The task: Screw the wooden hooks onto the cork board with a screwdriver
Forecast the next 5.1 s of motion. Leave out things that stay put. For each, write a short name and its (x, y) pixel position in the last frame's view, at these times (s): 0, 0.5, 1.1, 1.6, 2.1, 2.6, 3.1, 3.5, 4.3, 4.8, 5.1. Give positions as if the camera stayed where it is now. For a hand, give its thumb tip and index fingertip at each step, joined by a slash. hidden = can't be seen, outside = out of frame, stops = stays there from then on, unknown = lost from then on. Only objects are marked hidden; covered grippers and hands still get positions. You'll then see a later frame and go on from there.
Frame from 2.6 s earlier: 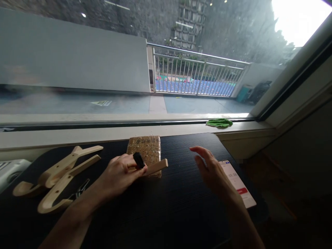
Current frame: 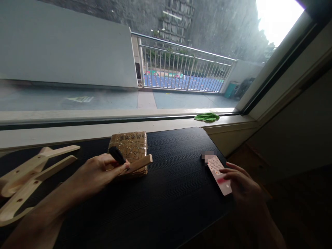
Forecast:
wooden hook: (132, 166) (115, 172) (119, 171) (116, 175) (120, 177) stops
black-handled screwdriver: (118, 156) (116, 158) (114, 160) (104, 163) (115, 159) (117, 161) (113, 162) (116, 161) (117, 163) (117, 162) (121, 162)
left hand: (130, 165)/(129, 166) (125, 167)/(120, 174) (118, 163)/(112, 148) (108, 180)/(105, 161) (109, 188)/(115, 175) stops
right hand: (229, 180)/(222, 180) (104, 156)/(91, 149) (116, 155)/(100, 154) (108, 159)/(95, 156) (125, 157)/(109, 149) (122, 159)/(112, 149) (120, 159)/(108, 151) (123, 155)/(114, 149) (116, 158)/(118, 157) (124, 158)/(118, 152) (121, 159)/(127, 155)

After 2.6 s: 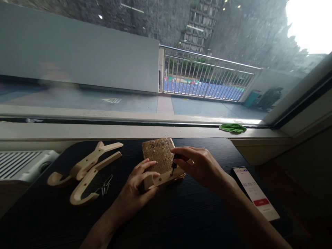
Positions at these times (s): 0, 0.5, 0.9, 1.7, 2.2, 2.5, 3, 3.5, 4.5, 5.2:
right hand: (178, 162)/(170, 152) (182, 163)/(170, 154) (182, 159)/(173, 152) (175, 161)/(175, 160) (183, 162)/(175, 155) (179, 163)/(181, 159) (178, 163)/(174, 163) (178, 163)/(172, 153) (183, 167)/(174, 155) (175, 161)/(182, 158)

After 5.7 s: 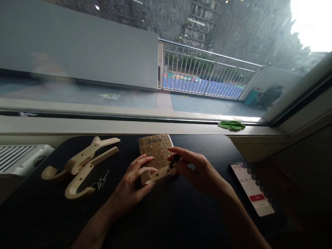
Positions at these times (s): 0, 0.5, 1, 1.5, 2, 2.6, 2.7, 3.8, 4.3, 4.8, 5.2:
right hand: (178, 166)/(168, 152) (172, 161)/(169, 151) (174, 159)/(175, 155) (174, 160)/(167, 150) (173, 158)/(169, 148) (179, 162)/(175, 152) (179, 162)/(175, 152) (181, 166)/(169, 155) (176, 156)/(171, 149) (183, 164)/(181, 166) (178, 161)/(177, 166)

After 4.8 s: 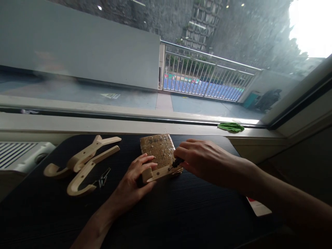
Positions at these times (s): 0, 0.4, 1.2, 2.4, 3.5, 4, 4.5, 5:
brown cork board: (160, 155) (159, 154) (159, 155) (158, 156) (158, 156) (158, 154) (155, 158) (148, 169)
wooden hook: (162, 172) (161, 171) (161, 172) (161, 172) (161, 172) (161, 171) (161, 173) (172, 160)
left hand: (154, 180)/(157, 166) (155, 179)/(159, 168) (155, 180)/(158, 169) (155, 180)/(158, 169) (155, 180)/(158, 169) (155, 180)/(158, 170) (140, 183)/(153, 165) (165, 157)/(167, 145)
right hand: (185, 163)/(182, 164) (179, 159)/(178, 164) (179, 161)/(176, 162) (182, 159)/(177, 163) (184, 159)/(184, 161) (178, 160)/(178, 160) (173, 155)/(178, 155) (181, 158)/(183, 162)

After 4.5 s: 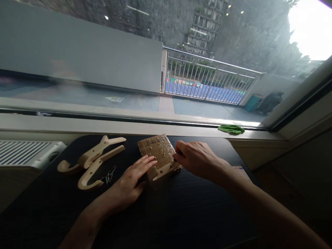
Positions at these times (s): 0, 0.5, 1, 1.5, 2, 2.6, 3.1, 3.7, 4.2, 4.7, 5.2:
brown cork board: (158, 156) (152, 166) (147, 183) (159, 141) (150, 142) (148, 143) (146, 148) (145, 147) (145, 144) (143, 145) (141, 144)
wooden hook: (163, 170) (174, 159) (174, 153) (159, 136) (152, 141) (150, 142) (146, 142) (149, 145) (149, 142) (148, 143) (145, 142)
black-handled screwdriver: (175, 159) (181, 158) (189, 157) (184, 147) (171, 152) (174, 155) (170, 151) (176, 154) (173, 150) (173, 153) (172, 152)
left hand: (145, 179)/(157, 163) (168, 156)/(169, 145) (165, 162)/(165, 157) (160, 140)/(156, 127) (151, 149)/(149, 142) (151, 155)/(146, 142) (147, 154)/(141, 141) (147, 155)/(140, 147) (150, 151)/(141, 145) (147, 154)/(140, 146) (146, 150)/(138, 143)
right hand: (175, 153)/(180, 153) (183, 155)/(184, 159) (189, 158)/(186, 157) (189, 152)/(184, 142) (175, 156)/(170, 152) (175, 162)/(175, 155) (178, 159)/(170, 151) (180, 155)/(174, 161) (179, 156)/(172, 150) (174, 156)/(172, 154) (174, 160)/(171, 148)

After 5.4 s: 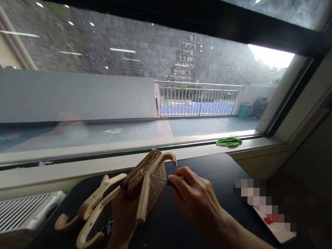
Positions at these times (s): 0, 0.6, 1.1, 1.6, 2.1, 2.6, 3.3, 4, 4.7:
black-handled screwdriver: (170, 182) (171, 184) (172, 187) (170, 184) (169, 182) (175, 182) (161, 181) (172, 182) (168, 184)
right hand: (177, 188)/(168, 181) (173, 191)/(169, 184) (173, 190)/(173, 195) (177, 190)/(167, 182) (172, 188)/(165, 181) (176, 182)/(175, 189) (173, 192)/(163, 186) (177, 190)/(174, 176) (174, 193)/(170, 187)

